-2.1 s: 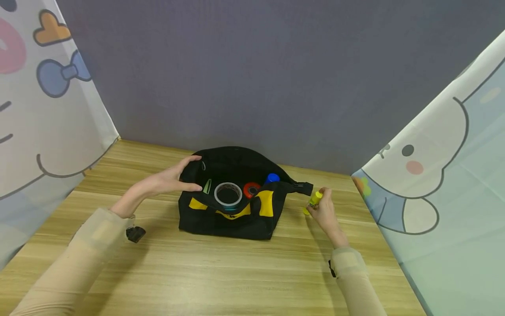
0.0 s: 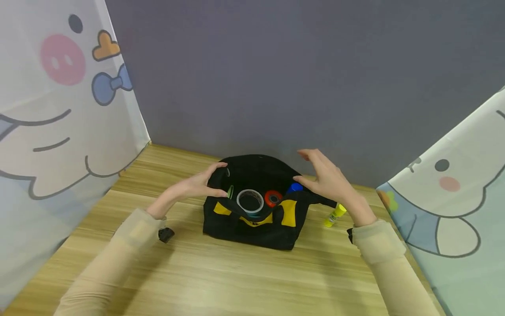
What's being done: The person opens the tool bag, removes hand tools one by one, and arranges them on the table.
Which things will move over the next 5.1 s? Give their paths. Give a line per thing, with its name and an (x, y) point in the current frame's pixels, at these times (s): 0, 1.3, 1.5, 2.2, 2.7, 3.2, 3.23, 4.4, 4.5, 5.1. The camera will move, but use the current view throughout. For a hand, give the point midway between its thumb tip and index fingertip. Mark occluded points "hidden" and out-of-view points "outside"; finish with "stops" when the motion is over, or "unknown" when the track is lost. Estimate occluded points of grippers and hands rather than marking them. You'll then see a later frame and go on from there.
right hand: (298, 166) (247, 200) (247, 204) (245, 208) (244, 208) (244, 208) stops

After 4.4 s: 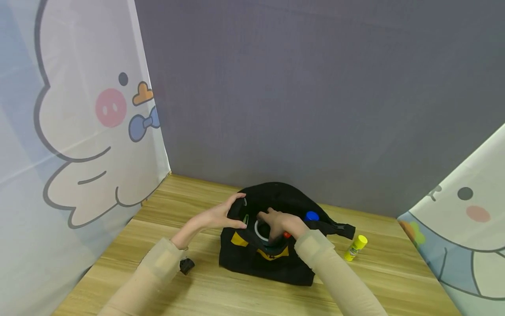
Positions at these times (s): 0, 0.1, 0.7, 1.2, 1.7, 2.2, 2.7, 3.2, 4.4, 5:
white tape roll: (267, 230) (268, 230) (268, 229) (269, 226) (270, 224) (273, 222) (278, 221) (284, 215) (335, 225) (365, 234)
right hand: (262, 236) (262, 236) (263, 235) (265, 233) (267, 230) (269, 226) (276, 223) (282, 220) (334, 228) (367, 238)

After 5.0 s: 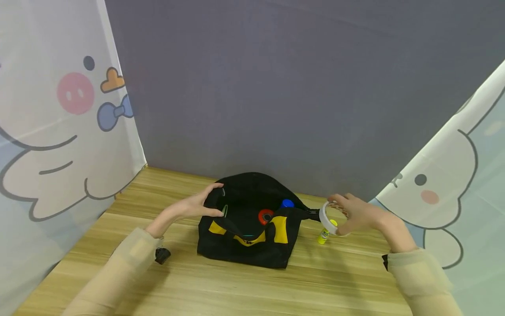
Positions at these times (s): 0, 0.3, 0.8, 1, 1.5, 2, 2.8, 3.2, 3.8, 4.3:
white tape roll: (334, 218) (344, 221) (354, 226) (357, 230) (360, 239) (359, 246) (352, 254) (349, 257) stops
right hand: (336, 221) (347, 225) (355, 230) (357, 233) (361, 241) (360, 247) (353, 255) (349, 258) (346, 260) (344, 260)

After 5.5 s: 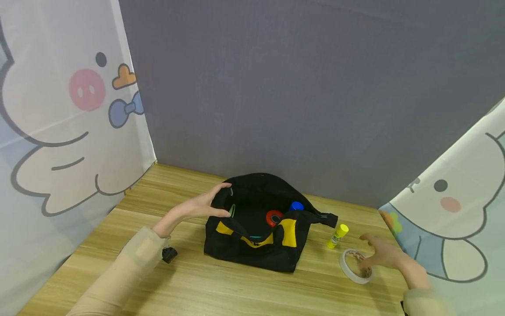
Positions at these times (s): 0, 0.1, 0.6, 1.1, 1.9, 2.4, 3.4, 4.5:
right hand: (365, 255) (367, 251) (359, 225) (328, 203) (274, 202) (250, 211) (231, 223) unknown

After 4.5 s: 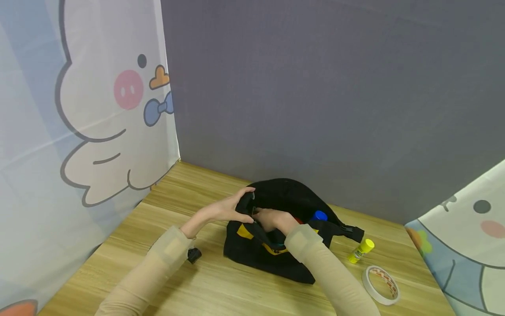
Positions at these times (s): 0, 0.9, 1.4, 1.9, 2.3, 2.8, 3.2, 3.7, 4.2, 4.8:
light green scissors: hidden (255, 215) (256, 214) (258, 215) (259, 214) (262, 212) (270, 213) (273, 211) (276, 210) (281, 207)

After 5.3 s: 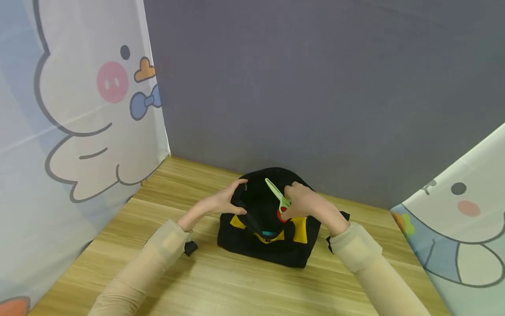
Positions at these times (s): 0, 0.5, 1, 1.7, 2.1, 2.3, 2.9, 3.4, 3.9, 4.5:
light green scissors: (279, 196) (293, 200) (314, 202) (352, 210) (360, 219) (362, 224) (355, 242) (347, 245) (338, 251) (333, 255)
right hand: (287, 215) (301, 221) (320, 222) (358, 232) (369, 242) (371, 248) (362, 262) (355, 267) (348, 271) (340, 277)

